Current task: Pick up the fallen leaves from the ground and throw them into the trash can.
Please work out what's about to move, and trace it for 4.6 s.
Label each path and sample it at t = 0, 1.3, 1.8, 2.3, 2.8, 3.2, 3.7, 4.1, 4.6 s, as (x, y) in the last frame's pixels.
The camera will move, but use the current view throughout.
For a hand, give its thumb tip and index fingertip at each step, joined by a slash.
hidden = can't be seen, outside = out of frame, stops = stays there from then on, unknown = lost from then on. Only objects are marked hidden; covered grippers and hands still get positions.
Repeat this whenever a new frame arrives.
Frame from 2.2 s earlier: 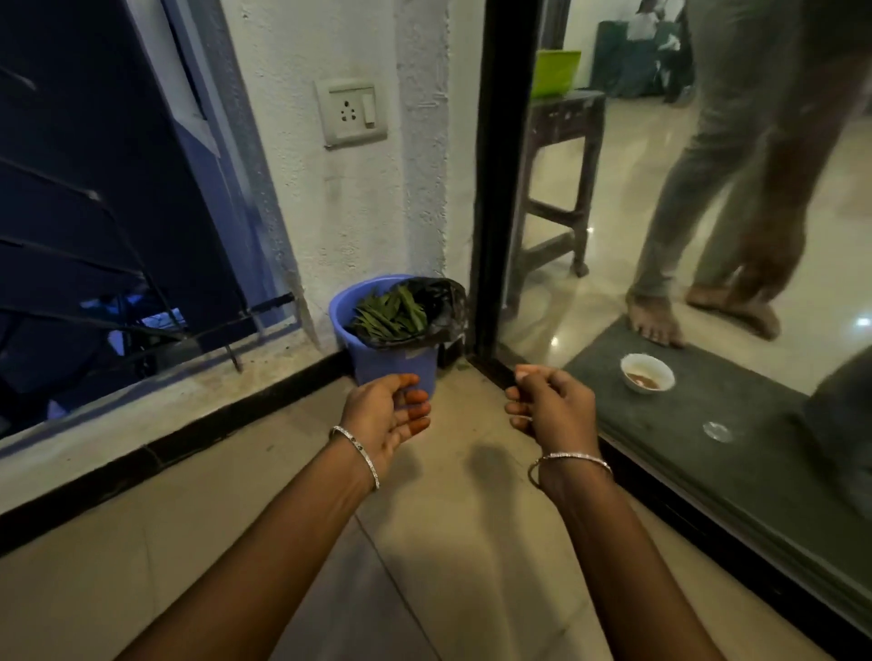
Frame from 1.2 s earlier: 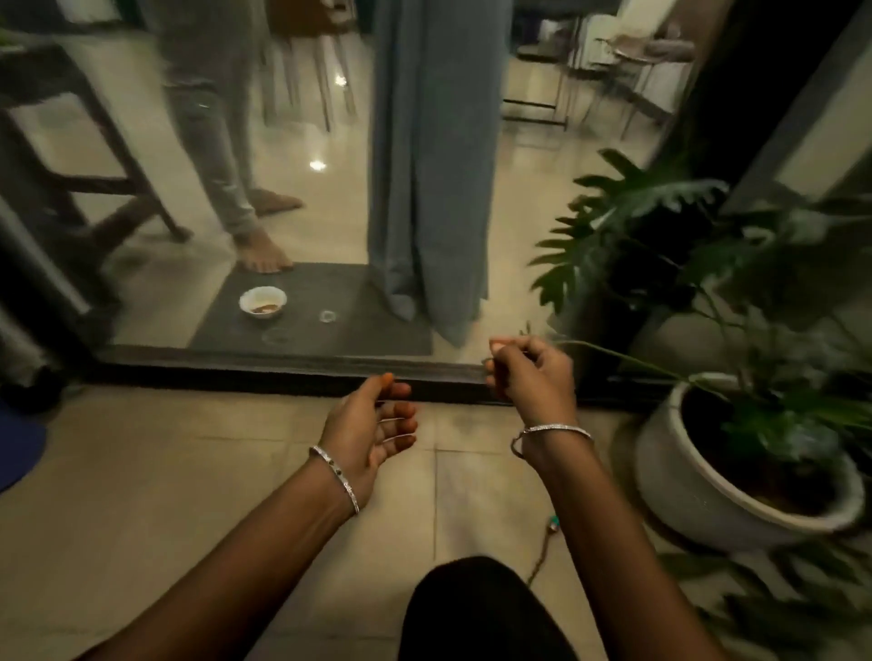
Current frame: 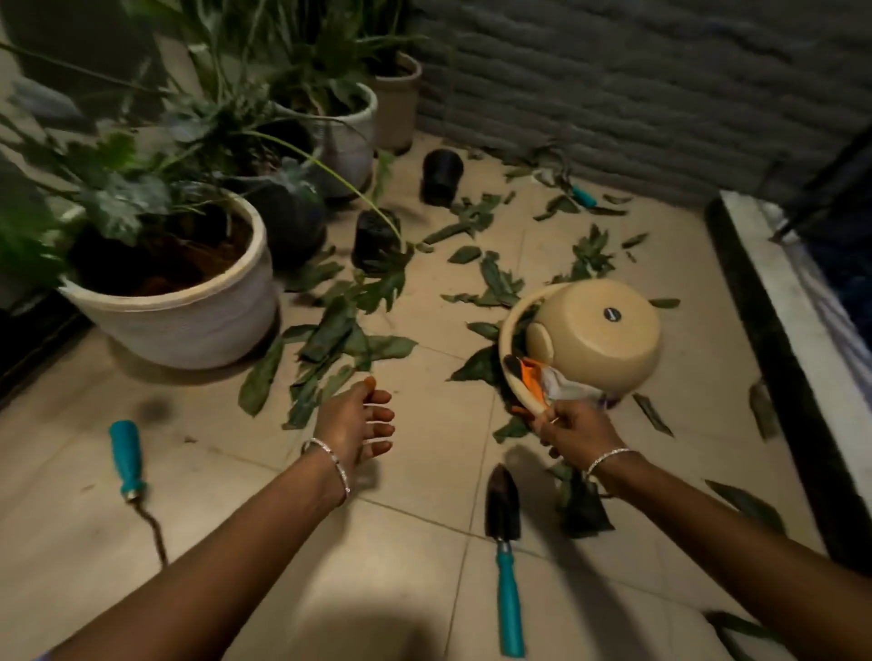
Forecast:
yellow watering can: (593, 341) (579, 327) (646, 314) (631, 302) (621, 299) stops
orange and black gardening glove: (542, 380) (558, 398) (692, 316) (673, 290) (665, 274) stops
bunch of green leaves: hidden (579, 473) (579, 473) (579, 473) (579, 473) (579, 473) (583, 446) (497, 497) (487, 502)
left hand: (372, 380)/(388, 400) (458, 414)/(469, 428) (494, 393)/(508, 405) (507, 376)/(520, 388) (498, 383)/(511, 393) (504, 429)/(517, 438) (536, 450)/(540, 462) (499, 463)/(520, 468) (495, 451)/(501, 475)
right hand: (539, 424)/(539, 436) (586, 410)/(590, 387) (699, 320)/(705, 330) (691, 289)/(716, 272) (678, 299)/(700, 273) (613, 461)/(609, 441) (590, 468)/(593, 458) (557, 490)/(558, 503) (540, 483)/(550, 482)

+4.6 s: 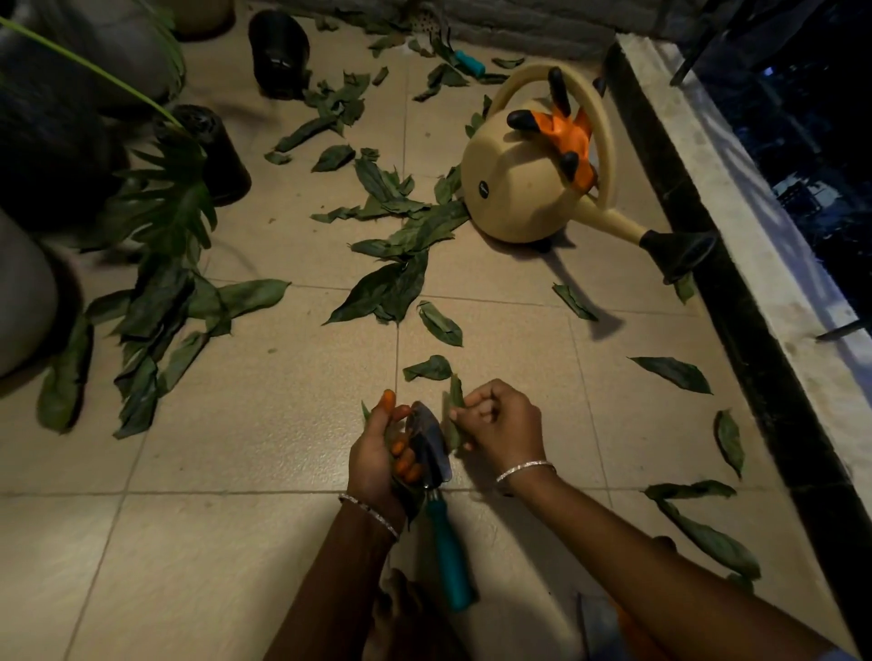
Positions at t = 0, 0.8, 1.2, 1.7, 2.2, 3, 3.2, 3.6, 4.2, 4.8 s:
bunch of green leaves: (395, 457) (363, 465) (363, 461) (360, 459) (318, 471) (265, 472) (214, 494) (120, 520) (161, 510) (168, 513)
bunch of green leaves: (177, 334) (177, 334) (177, 334) (177, 334) (177, 334) (177, 334) (177, 334) (183, 324) (255, 331) (268, 381)
left hand: (393, 394)/(405, 421) (336, 398)/(365, 413) (343, 384)/(372, 397) (325, 391)/(348, 423) (290, 399)/(314, 429) (229, 422)/(274, 432) (156, 441)/(186, 463) (43, 463)/(83, 482) (105, 452)/(134, 469) (110, 452)/(139, 469)
right hand: (456, 414)/(468, 410) (435, 379)/(424, 362) (395, 410)/(402, 400) (430, 361)/(425, 362) (446, 343)/(439, 332) (259, 451)/(251, 421) (262, 368)/(257, 354) (217, 317)/(218, 283) (269, 350)/(275, 347) (263, 355)/(235, 361)

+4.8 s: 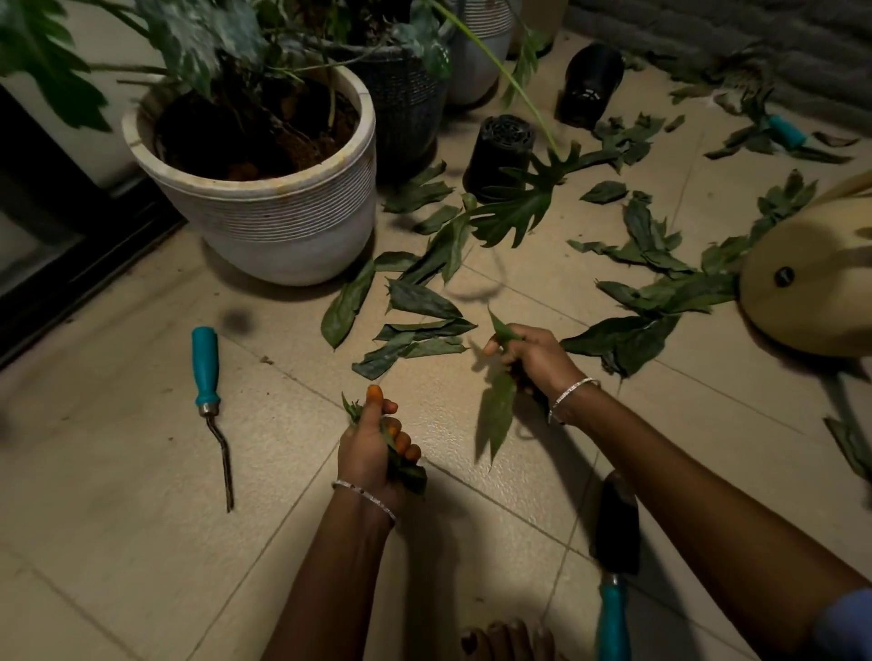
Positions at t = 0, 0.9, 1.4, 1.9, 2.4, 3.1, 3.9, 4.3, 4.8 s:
bunch of green leaves: (395, 457) (379, 461) (365, 469) (386, 466) (412, 410) (367, 430) hidden hidden hidden
bunch of green leaves: (500, 382) (454, 390) (408, 332) (438, 363) (498, 405) (512, 407) hidden hidden hidden
left hand: (379, 385)/(396, 410) (361, 394)/(377, 412) (339, 397)/(360, 414) (368, 386)/(387, 403) (419, 344)/(417, 374) (366, 319)/(364, 339) unknown
right hand: (511, 358)/(488, 353) (454, 398)/(457, 384) (405, 365)/(412, 310) (432, 380)/(449, 386) (471, 401)/(482, 419) (490, 331)/(476, 343) unknown

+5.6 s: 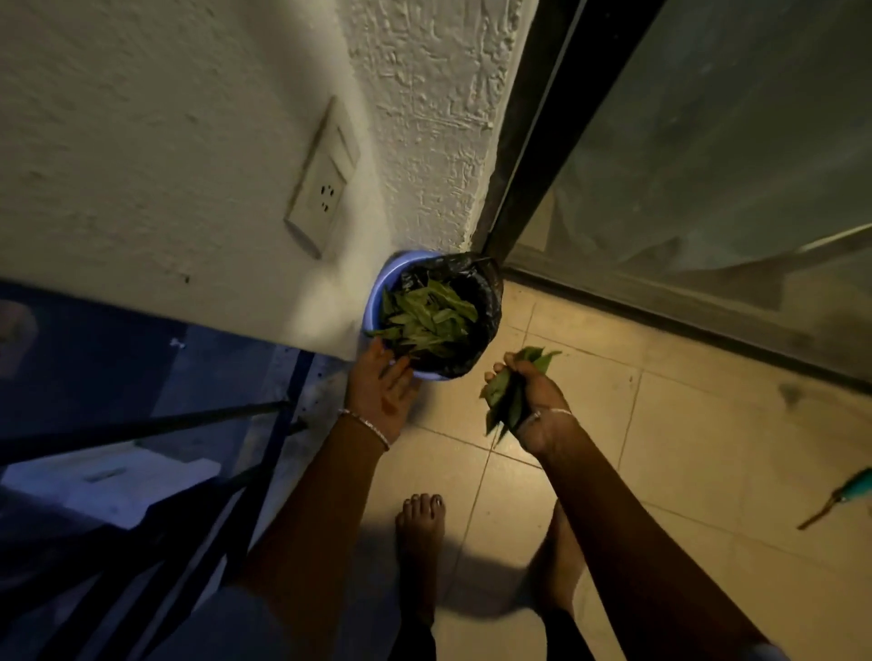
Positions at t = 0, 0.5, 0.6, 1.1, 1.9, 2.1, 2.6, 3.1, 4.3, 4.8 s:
bunch of green leaves: (511, 391) (451, 314) (451, 314) (451, 314) hidden hidden hidden hidden hidden hidden
left hand: (385, 339)/(405, 343) (384, 362)/(403, 363) (396, 363)/(414, 361) (670, 461)/(689, 465) outside outside outside outside outside outside
right hand: (500, 363)/(497, 365) (468, 340)/(466, 341) (495, 373)/(485, 368) (750, 550)/(742, 523) outside outside outside outside outside outside

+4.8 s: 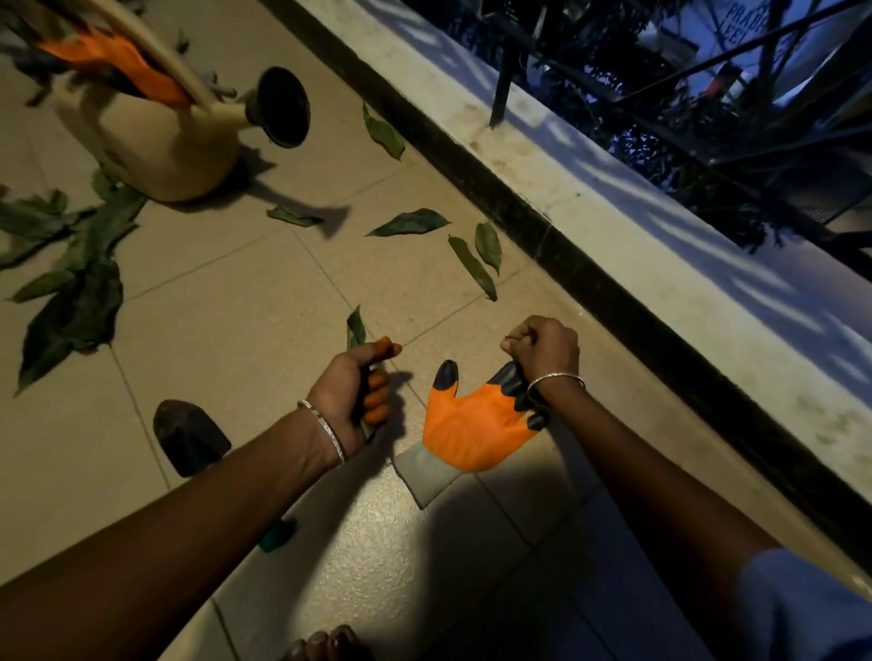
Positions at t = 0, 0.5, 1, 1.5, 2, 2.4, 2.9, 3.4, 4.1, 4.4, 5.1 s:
bunch of green leaves: (361, 368) (369, 380) (314, 355) (296, 351) (264, 359) (251, 359) (222, 374) (227, 380) (236, 373) (237, 373) (41, 433)
left hand: (387, 346)/(398, 355) (378, 328)/(392, 348) (319, 308)/(328, 328) (299, 301)/(305, 332) (268, 313)/(274, 341) (252, 313)/(263, 339) (188, 301)/(240, 340) (205, 346)/(241, 350) (170, 315)/(241, 317) (213, 318)/(247, 329) outside/(5, 383)
right hand: (509, 342)/(511, 341) (368, 370)/(375, 360) (452, 254)/(481, 212) (475, 275)/(458, 248) (397, 243)/(405, 216) (408, 255)/(408, 243) (334, 286)/(325, 291) (185, 360)/(225, 338) (201, 294)/(172, 338) (208, 259)/(215, 313) (279, 264)/(282, 253)

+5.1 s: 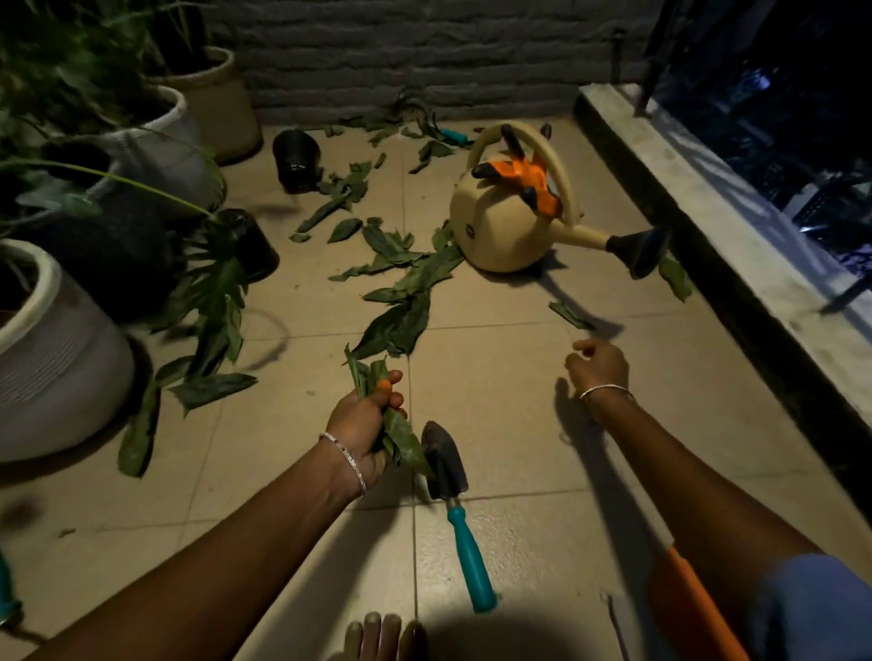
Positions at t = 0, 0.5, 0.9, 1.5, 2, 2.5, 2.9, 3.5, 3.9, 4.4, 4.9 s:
bunch of green leaves: (388, 416) (379, 393) (349, 394) (309, 414) (321, 434) (334, 446) (332, 458) (306, 476) (309, 442) (235, 395) hidden
bunch of green leaves: (394, 327) (394, 327) (394, 327) (396, 336) (425, 359) (460, 367) (478, 391) (381, 430) (380, 434) (359, 361) hidden
left hand: (387, 384)/(402, 378) (375, 345)/(383, 364) (335, 342)/(344, 365) (292, 362)/(303, 386) (306, 377)/(314, 404) (318, 387)/(326, 415) (317, 396)/(326, 425) (288, 414)/(307, 442) (298, 383)/(298, 419) (182, 325)/(193, 361) unknown
right hand: (569, 360)/(571, 351) (552, 335)/(556, 311) (525, 339)/(527, 326) (394, 361)/(399, 335) (414, 361)/(417, 364) (472, 338)/(470, 334) (478, 374)/(474, 358) (353, 447)/(383, 422) (369, 388)/(364, 402) (342, 301)/(327, 318) unknown

